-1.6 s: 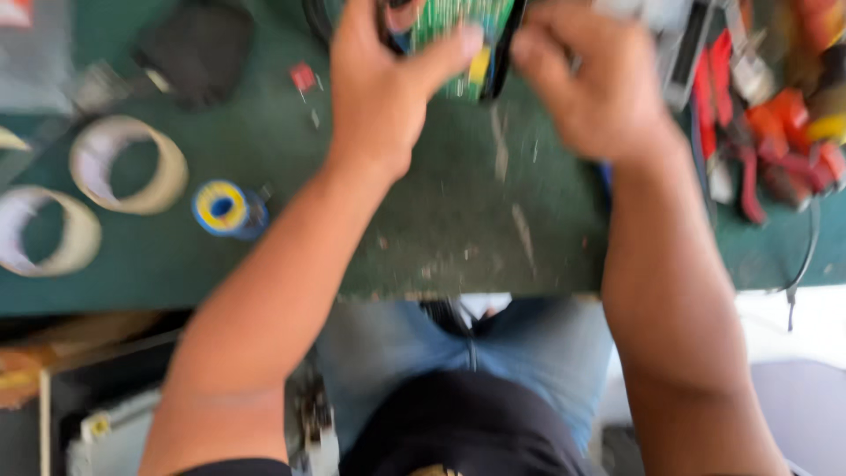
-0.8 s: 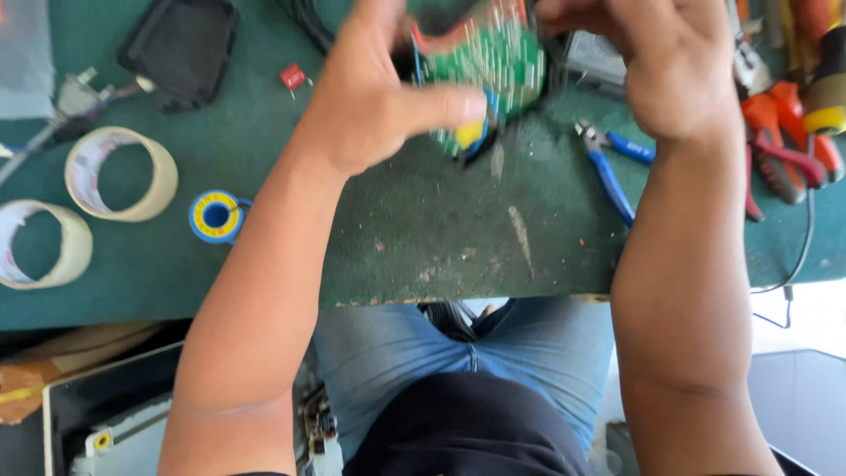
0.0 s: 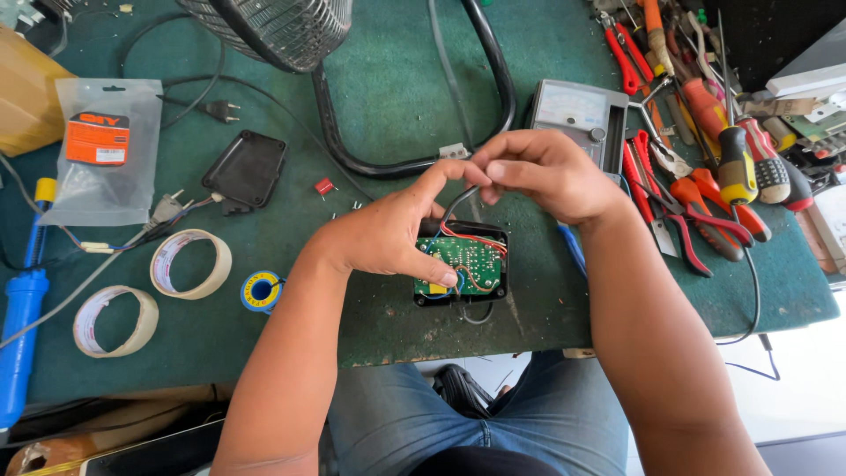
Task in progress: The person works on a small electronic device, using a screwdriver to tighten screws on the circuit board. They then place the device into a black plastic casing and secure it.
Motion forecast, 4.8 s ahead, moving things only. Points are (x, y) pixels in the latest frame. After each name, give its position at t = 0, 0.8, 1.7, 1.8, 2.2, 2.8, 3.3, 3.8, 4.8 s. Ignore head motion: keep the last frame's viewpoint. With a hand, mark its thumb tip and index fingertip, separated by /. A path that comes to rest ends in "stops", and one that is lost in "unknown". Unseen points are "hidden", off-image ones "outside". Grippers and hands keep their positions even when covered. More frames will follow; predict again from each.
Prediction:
black casing with green circuit board: (463, 263) (446, 252) (456, 244) (457, 242) (462, 245) (466, 236) (466, 228) (465, 225) (471, 233)
left hand: (463, 279)/(484, 175) (450, 264)/(450, 192) (459, 256)/(458, 188) (462, 255)/(459, 188) (464, 255)/(462, 195) (455, 205)/(457, 187) (454, 198)/(456, 179) (455, 194)/(459, 177) (467, 221)/(466, 175)
right hand: (492, 173)/(472, 172) (474, 222)/(466, 207) (469, 197)/(469, 188) (468, 198)/(470, 189) (465, 199)/(472, 193) (481, 202)/(483, 180) (485, 190)/(480, 176) (492, 191)/(491, 175) (482, 184)/(483, 176)

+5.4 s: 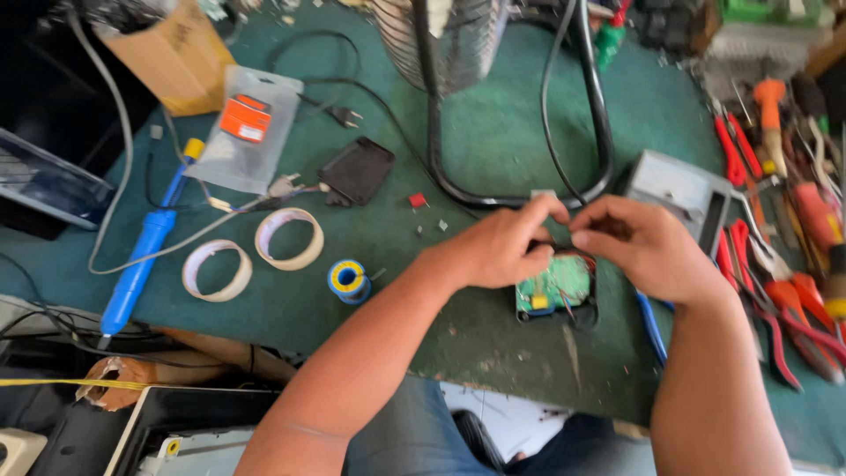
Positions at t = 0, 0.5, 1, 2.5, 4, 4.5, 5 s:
black casing with green circuit board: (555, 286) (555, 243) (554, 245) (557, 239) (562, 245) (510, 188) (506, 176)
left hand: (543, 248)/(558, 220) (548, 210)/(535, 193) (557, 220)/(554, 175) (554, 211)/(553, 179) (568, 208)/(564, 190) (493, 158)/(487, 148) (481, 147)/(473, 141)
right hand: (575, 237)/(571, 234) (585, 204)/(578, 201) (589, 214)/(584, 213) (582, 214)/(580, 204) (585, 212)/(592, 186) (556, 250)/(558, 233) (527, 237)/(534, 217)

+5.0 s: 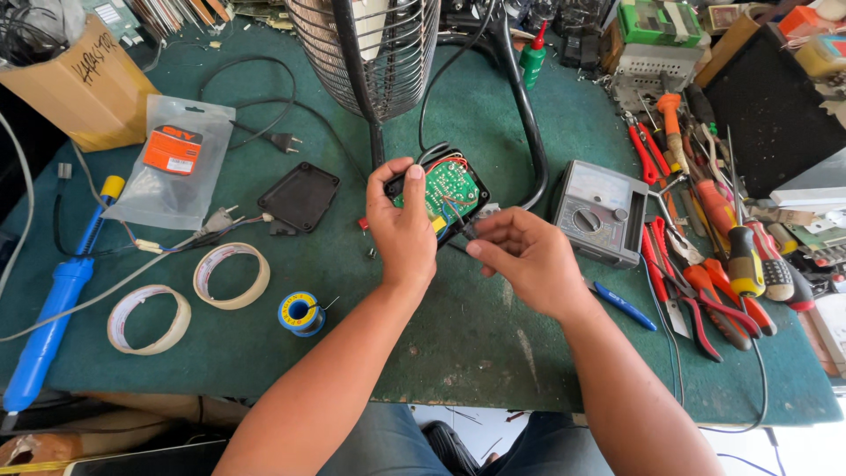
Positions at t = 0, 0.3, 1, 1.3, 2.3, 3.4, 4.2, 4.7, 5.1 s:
black casing with green circuit board: (444, 194) (448, 194) (469, 198) (494, 208) (506, 230) (493, 225) (503, 233) (510, 232) (512, 227)
left hand: (417, 168)/(409, 162) (421, 170)/(414, 164) (440, 177)/(430, 173) (463, 186)/(454, 174) (482, 205)/(493, 206) (468, 198)/(478, 198) (480, 211)/(480, 214) (489, 216)/(514, 203) (486, 213)/(508, 188)
right hand: (471, 251)/(476, 231) (473, 240)/(477, 234) (481, 238)/(486, 242) (519, 239)/(525, 241) (526, 255)/(522, 183) (525, 246)/(510, 195) (536, 259)/(539, 187) (547, 253)/(543, 193) (551, 248)/(548, 187)

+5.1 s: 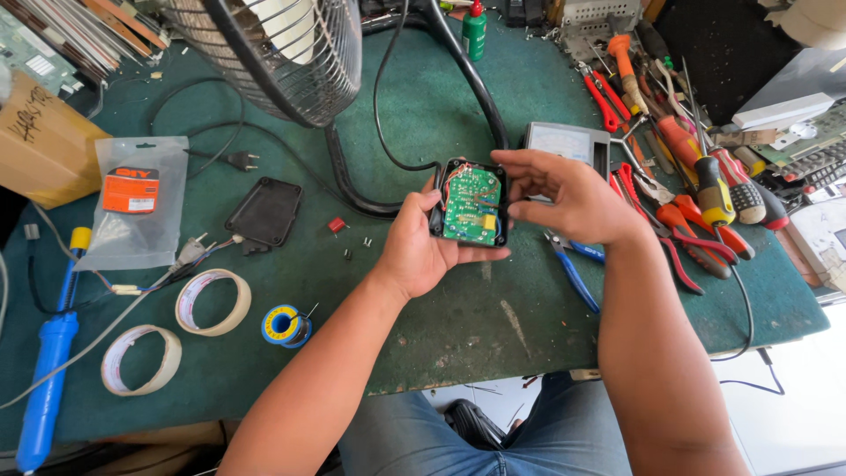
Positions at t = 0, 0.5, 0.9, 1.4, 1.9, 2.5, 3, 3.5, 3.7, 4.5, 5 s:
black plastic cover: (264, 212) (264, 212) (253, 221) (521, 268) (527, 320) (499, 332) (516, 246) (476, 214) (477, 215) (484, 213) (486, 214)
left hand: (444, 195)/(462, 166) (448, 196)/(455, 173) (447, 191)/(466, 176) (448, 198)/(464, 174) (440, 204)/(475, 188) (438, 201)/(469, 184) (445, 202)/(469, 168) stops
right hand: (514, 218)/(499, 157) (312, 286)/(287, 250) (261, 231)/(261, 232) (563, 260)/(553, 245) (536, 291)/(505, 267) (481, 366)/(505, 301) (507, 301)/(510, 232) (472, 265)/(468, 201) (475, 266)/(470, 203) (483, 263)/(479, 203) (482, 263)/(480, 205)

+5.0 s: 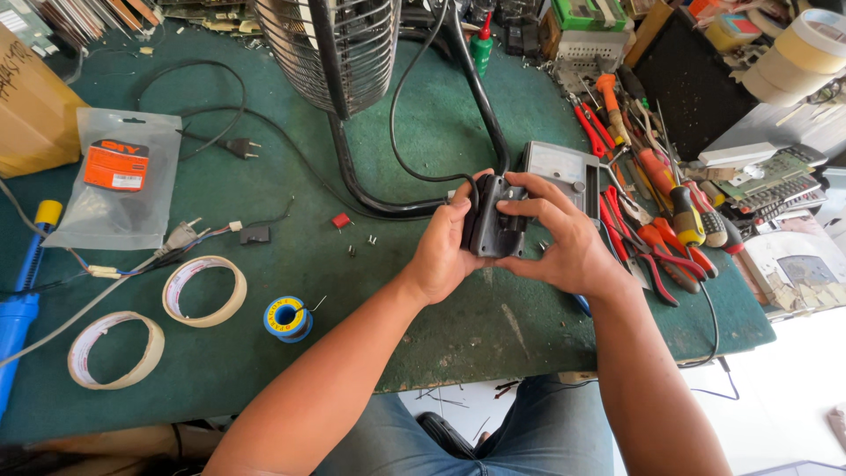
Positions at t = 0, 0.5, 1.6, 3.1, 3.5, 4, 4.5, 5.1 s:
black casing with green circuit board: (488, 219) (489, 221) (497, 226) (487, 223) (501, 229) (510, 217) (481, 184) (487, 179)
black plastic cover: (500, 217) (499, 219) (507, 225) (490, 223) (499, 238) (514, 212) (473, 176) (485, 174)
left hand: (464, 201)/(488, 172) (462, 198)/(489, 175) (475, 211)/(493, 178) (459, 227)/(470, 202) (473, 243)/(480, 208) (510, 247)/(500, 207) (475, 194)/(472, 199) (496, 196)/(477, 187)
right hand: (495, 262)/(501, 205) (495, 259)/(502, 207) (504, 260)/(512, 214) (524, 255)/(535, 207) (533, 237)/(540, 210) (554, 206)/(548, 203) (525, 221)/(532, 210) (544, 209)/(561, 202)

